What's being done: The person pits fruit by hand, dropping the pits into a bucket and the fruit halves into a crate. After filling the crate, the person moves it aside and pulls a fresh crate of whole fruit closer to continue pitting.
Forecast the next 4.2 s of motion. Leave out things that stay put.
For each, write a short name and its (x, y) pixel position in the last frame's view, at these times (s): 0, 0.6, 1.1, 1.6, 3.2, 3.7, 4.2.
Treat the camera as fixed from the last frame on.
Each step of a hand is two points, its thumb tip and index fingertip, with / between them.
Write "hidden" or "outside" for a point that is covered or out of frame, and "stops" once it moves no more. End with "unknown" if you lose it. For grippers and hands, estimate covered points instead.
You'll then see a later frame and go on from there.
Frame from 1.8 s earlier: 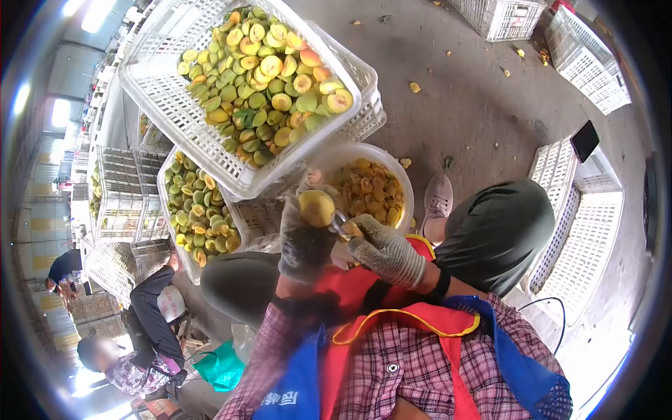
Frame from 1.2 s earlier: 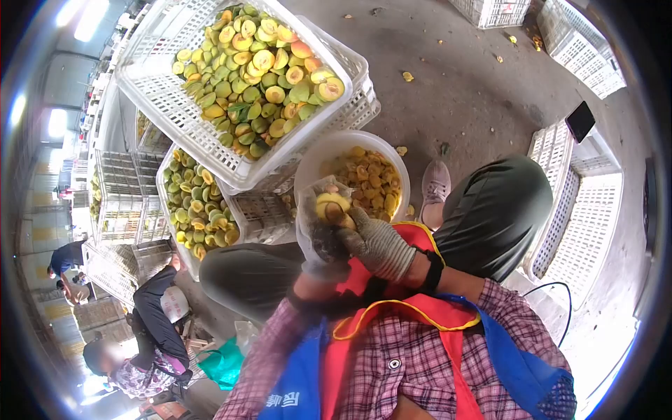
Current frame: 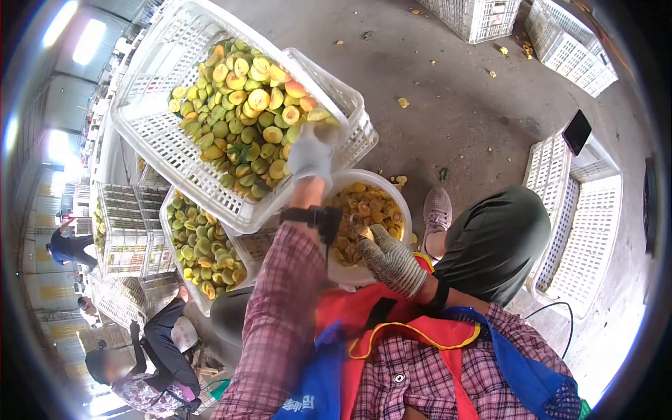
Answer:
pitting knife with wooden handle: (363, 231) (373, 226) (433, 198) (369, 233) (354, 271) (351, 245) (364, 233)
yellow-green peach half: (324, 129) (346, 169) (339, 202) (329, 241) (351, 270) hidden hidden
green peach half: hidden (325, 129) (325, 129) (325, 129) (325, 129) (325, 129) (310, 136)
left hand: (331, 131)/(316, 130) (351, 162)/(345, 155) (375, 262)/(369, 257) (315, 226)/(323, 211) (350, 238)/(358, 249) (214, 216)/(225, 200) (317, 140)/(309, 127)
right hand: (362, 247)/(359, 239) (370, 260)/(364, 248) (433, 205)/(417, 204) (372, 269)/(364, 254) (355, 296)/(345, 287) (357, 260)/(352, 275) (363, 250)/(356, 247)

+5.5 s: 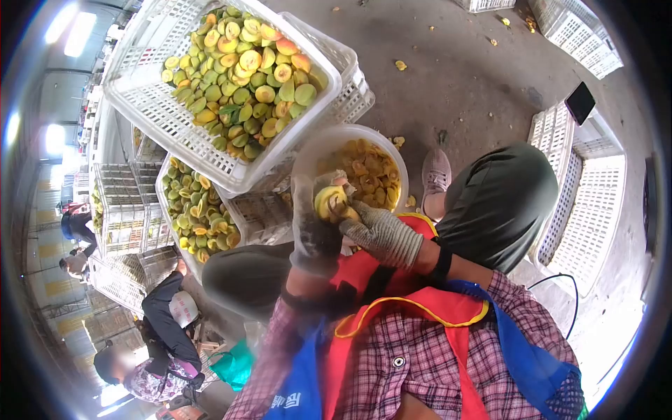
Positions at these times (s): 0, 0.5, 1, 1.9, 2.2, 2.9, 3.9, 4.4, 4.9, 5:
pitting knife with wooden handle: (345, 210) (345, 220) (344, 228) (346, 184) (337, 207) (350, 194) (331, 215) (339, 221) (342, 222) (345, 224)
yellow-green peach half: hidden hidden hidden (272, 109) (297, 178) (340, 181) (306, 209) (319, 206) (325, 205) (326, 207)
left hand: (308, 181)/(337, 178) (308, 195)/(324, 184) (308, 170)/(338, 187) (275, 108)/(269, 97) (276, 173)/(285, 155) (326, 196)/(335, 187) (299, 201)/(306, 189) (319, 201)/(322, 194) (322, 198)/(329, 193) (324, 202)/(326, 194)
right hand: (338, 229)/(338, 189) (339, 244)/(336, 235) (342, 254)/(330, 238) (359, 194)/(340, 210) (334, 240)/(328, 224) (339, 208)/(349, 194) (331, 230)/(336, 220) (336, 244)/(331, 229) (334, 242)/(329, 225) (336, 242)/(332, 231)

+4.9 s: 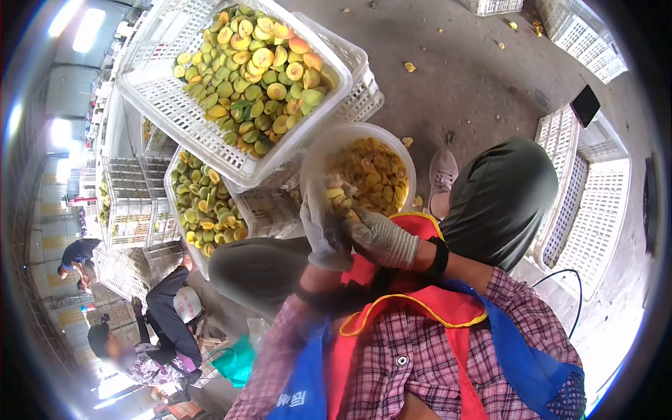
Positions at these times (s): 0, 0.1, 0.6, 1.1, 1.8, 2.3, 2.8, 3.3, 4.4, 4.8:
pitting knife with wooden handle: (351, 215) (354, 218) (343, 223) (348, 203) (351, 211) (355, 221) (355, 202) (354, 183) (347, 209) (351, 223)
yellow-green peach half: (335, 197) (336, 200) (331, 191) (332, 191) (337, 195) (336, 203) (302, 189) hidden hidden hidden
green peach half: (312, 98) (312, 98) (312, 98) (312, 98) (312, 98) (312, 98) (312, 98) (306, 93) (334, 197) (337, 205)
left hand: (332, 190)/(339, 186) (335, 194)/(336, 187) (304, 173)/(334, 174) (308, 176)/(331, 172) (326, 187)/(341, 180) (317, 187)/(339, 191) (289, 183)/(293, 169) (309, 95)/(285, 89) (306, 180)/(332, 177) (327, 182)/(347, 203)
right hand: (343, 235)/(338, 219) (344, 235)/(341, 225) (341, 239)/(342, 230) (344, 216)/(343, 204) (346, 226)/(343, 214) (349, 254)/(343, 240) (353, 234)/(363, 222) (353, 212)/(356, 193) (343, 222)/(345, 203) (349, 242)/(344, 243)

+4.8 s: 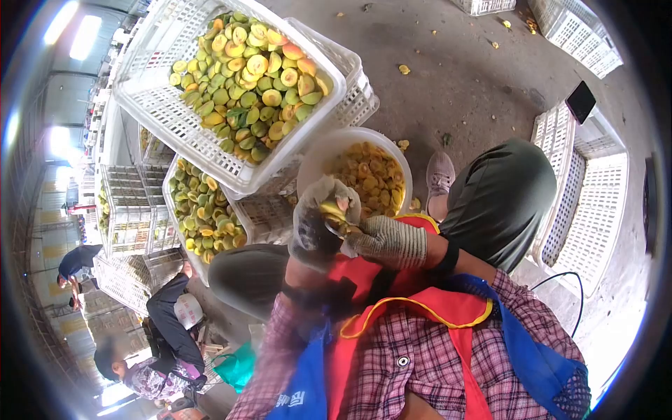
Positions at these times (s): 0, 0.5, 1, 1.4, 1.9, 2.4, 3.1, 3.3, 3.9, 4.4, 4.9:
pitting knife with wooden handle: (348, 228) (343, 232) (341, 203) (341, 198) (337, 217) (345, 212) (351, 222) hidden hidden hidden hidden
green peach half: (332, 211) (309, 185) hidden hidden hidden hidden hidden hidden hidden hidden hidden
green peach half: hidden hidden hidden hidden (317, 195) (328, 205) (336, 209) (333, 209) hidden hidden hidden
left hand: (321, 188)/(342, 209) (280, 167)/(315, 164) (194, 179)/(179, 177) (248, 142)/(247, 135) (288, 182)/(312, 161) (290, 188)/(325, 184) (309, 186)/(336, 197) (312, 195)/(336, 198) (330, 195)/(339, 192) (331, 201)/(335, 200) (270, 191)/(267, 182)
right hand: (346, 247)/(341, 248) (345, 247)/(340, 241) (343, 221)/(349, 210) (342, 210)/(348, 199) (336, 228)/(337, 213) (344, 236)/(341, 221) (345, 240)/(338, 236) (343, 240)/(347, 251) (357, 233)/(351, 237) (348, 238)/(347, 245) (355, 233)/(359, 221)

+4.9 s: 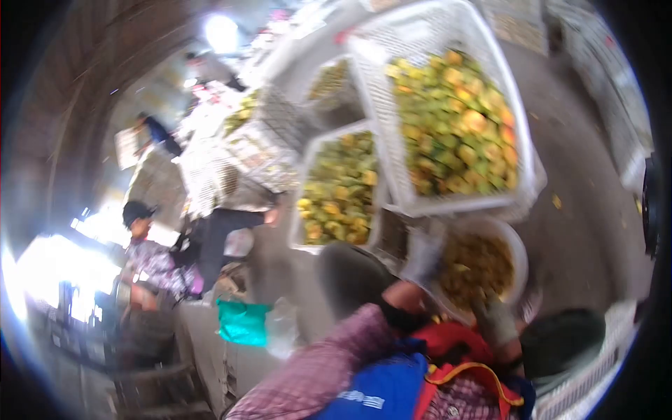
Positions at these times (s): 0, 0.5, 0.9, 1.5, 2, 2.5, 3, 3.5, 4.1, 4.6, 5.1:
pitting knife with wooden handle: hidden (491, 273) (498, 270) (484, 286) (483, 296) (487, 286) (489, 276) (493, 271) (511, 278) (483, 290) (468, 300)
yellow peach half: hidden hidden (464, 185) (483, 275) (483, 280) (486, 296) hidden hidden hidden hidden hidden
yellow peach half: hidden hidden hidden (469, 188) (469, 188) (469, 188) (469, 188) (475, 183) (493, 278) (499, 278) (501, 291)
left hand: (438, 231)/(439, 221) (465, 183)/(453, 173) (474, 189)/(468, 179) (479, 253)/(491, 257) (481, 254)/(490, 269) (500, 276)/(496, 298) (387, 173)/(406, 171) (467, 186)/(464, 172) (485, 278)/(491, 262) (487, 260)/(494, 260) (494, 261)/(492, 286)
right hand: (471, 306)/(477, 300) (486, 284)/(483, 283) (493, 281)/(487, 279) (475, 305)/(484, 283) (473, 306)/(471, 286) (463, 314)/(456, 306) (490, 283)/(478, 301) (491, 279)/(481, 284) (497, 287)/(504, 275) (480, 299)/(477, 291) (465, 313)/(455, 307)

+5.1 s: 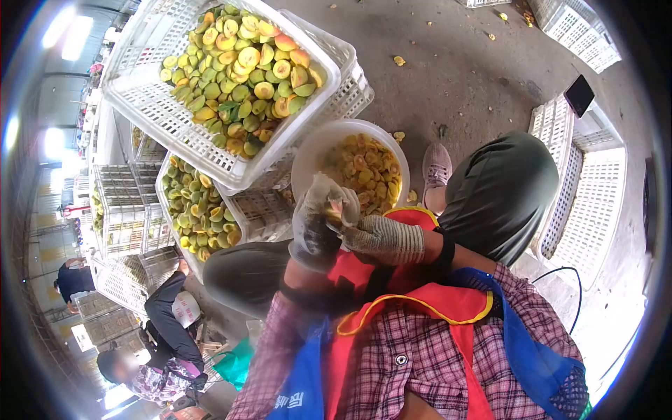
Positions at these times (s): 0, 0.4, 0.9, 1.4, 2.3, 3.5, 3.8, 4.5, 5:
pitting knife with wooden handle: (338, 228) (339, 217) (340, 203) (344, 189) (366, 177) (340, 214) (338, 212) (344, 224) (336, 224)
yellow peach half: (332, 213) (304, 191) hidden hidden hidden hidden hidden hidden hidden
green leaf sprig: (230, 109) (230, 109) (230, 109) (259, 125) (339, 172) (382, 178) stops
left hand: (311, 182)/(337, 204) (259, 178)/(300, 172) (287, 175)/(291, 165) (253, 106)/(241, 101) (337, 200)/(336, 170) (300, 196)/(306, 180) (301, 189)/(318, 184) (313, 187)/(333, 197) (313, 181)/(331, 199)
right hand: (341, 244)/(333, 243) (348, 231)/(355, 215) (336, 220)/(339, 192) (340, 203)/(345, 187) (347, 199)/(345, 191) (336, 228)/(337, 223) (334, 226)/(331, 216) (330, 242)/(331, 241) (359, 244)/(339, 240)

